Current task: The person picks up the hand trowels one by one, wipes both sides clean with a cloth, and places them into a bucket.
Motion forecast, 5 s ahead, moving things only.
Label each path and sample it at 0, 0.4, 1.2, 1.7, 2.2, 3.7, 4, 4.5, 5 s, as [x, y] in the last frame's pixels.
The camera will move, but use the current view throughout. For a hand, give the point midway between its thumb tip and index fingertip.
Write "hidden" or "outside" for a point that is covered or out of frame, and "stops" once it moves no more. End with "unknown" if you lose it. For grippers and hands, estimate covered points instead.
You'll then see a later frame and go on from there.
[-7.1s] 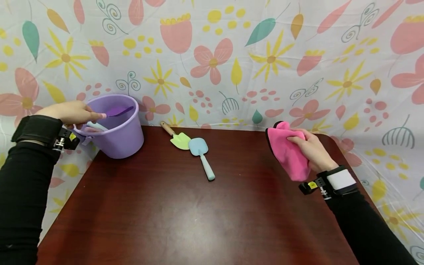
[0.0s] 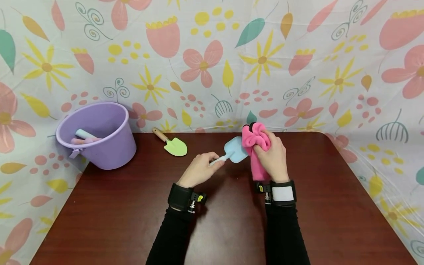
light blue trowel: [229, 155] [228, 155] [231, 157] [230, 154] [222, 148] [232, 144] [232, 141] [238, 144] [235, 148]
pink cloth with black trim: [256, 147] [253, 147] [248, 150] [256, 146] [245, 147] [266, 143] [255, 143] [252, 143] [265, 137]
left hand: [229, 163] [228, 162] [236, 162] [232, 160] [227, 154] [233, 155] [233, 153] [238, 157] [233, 160]
right hand: [266, 136] [260, 137] [254, 142] [265, 138] [252, 140] [281, 134] [270, 131] [267, 128] [282, 129]

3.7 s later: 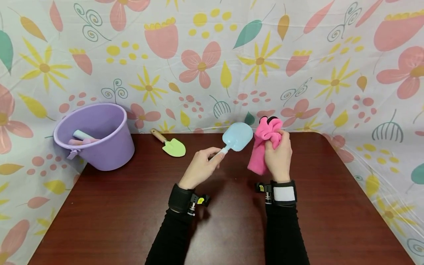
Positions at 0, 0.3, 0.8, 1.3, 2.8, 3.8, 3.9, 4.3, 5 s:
light blue trowel: [230, 144] [230, 141] [236, 144] [233, 149] [234, 148] [229, 148] [230, 147] [236, 149] [238, 151]
pink cloth with black trim: [264, 144] [253, 144] [250, 143] [263, 137] [250, 152] [262, 142] [260, 144] [257, 144] [250, 145]
right hand: [278, 135] [268, 131] [265, 128] [280, 129] [263, 136] [277, 129] [273, 129] unknown

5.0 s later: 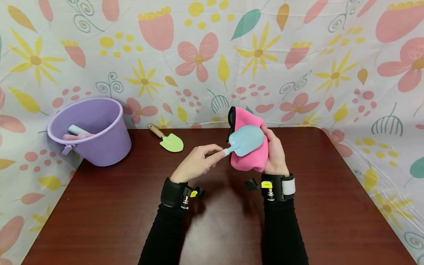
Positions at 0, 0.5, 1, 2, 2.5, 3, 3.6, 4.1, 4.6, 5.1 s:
light blue trowel: [236, 146] [232, 145] [220, 142] [166, 130] [108, 115] [89, 127] [96, 130] [93, 130] [89, 131] [86, 131]
pink cloth with black trim: [248, 140] [263, 138] [264, 136] [269, 144] [276, 146] [274, 153] [267, 163] [262, 166] stops
left hand: [232, 156] [228, 154] [217, 151] [167, 138] [111, 122] [93, 130] [100, 128] [103, 123] [131, 115] [154, 124]
right hand: [267, 126] [279, 125] [281, 126] [281, 126] [285, 126] [281, 135] [272, 148] [267, 152] [272, 147] [269, 151]

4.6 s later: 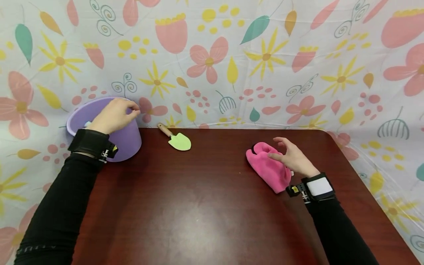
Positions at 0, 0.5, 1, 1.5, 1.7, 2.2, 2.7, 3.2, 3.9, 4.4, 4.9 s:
green trowel with wooden handle: [174, 138] [174, 138] [174, 139] [175, 137] [176, 137] [180, 139] [188, 138] [202, 134] [211, 133] [211, 140] [218, 137]
pink cloth with black trim: [268, 167] [268, 167] [265, 167] [264, 166] [264, 167] [265, 169] [263, 156] [244, 143] [232, 141] [229, 143] [238, 142]
left hand: [145, 113] [165, 123] [174, 130] [175, 137] [175, 140] [178, 141] [190, 144] [204, 140] [214, 140] [218, 143] [219, 144]
right hand: [278, 147] [275, 151] [270, 154] [269, 156] [270, 157] [271, 158] [270, 142] [255, 130] [241, 130] [235, 134] [246, 132]

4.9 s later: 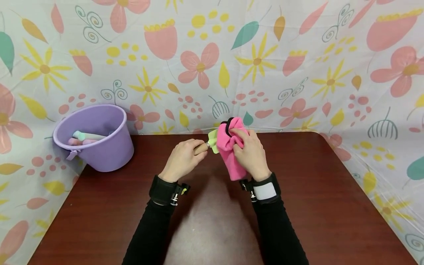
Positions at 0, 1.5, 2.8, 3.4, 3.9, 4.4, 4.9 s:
green trowel with wooden handle: [211, 143] [209, 148] [214, 145] [216, 145] [225, 146] stops
pink cloth with black trim: [232, 147] [227, 145] [248, 140] [245, 144] [237, 144] [236, 143] [243, 141]
left hand: [213, 149] [218, 151] [216, 151] [218, 150] [227, 152] [228, 155] [223, 157]
right hand: [239, 136] [234, 136] [259, 130] [256, 130] [253, 126] [253, 125] [259, 124]

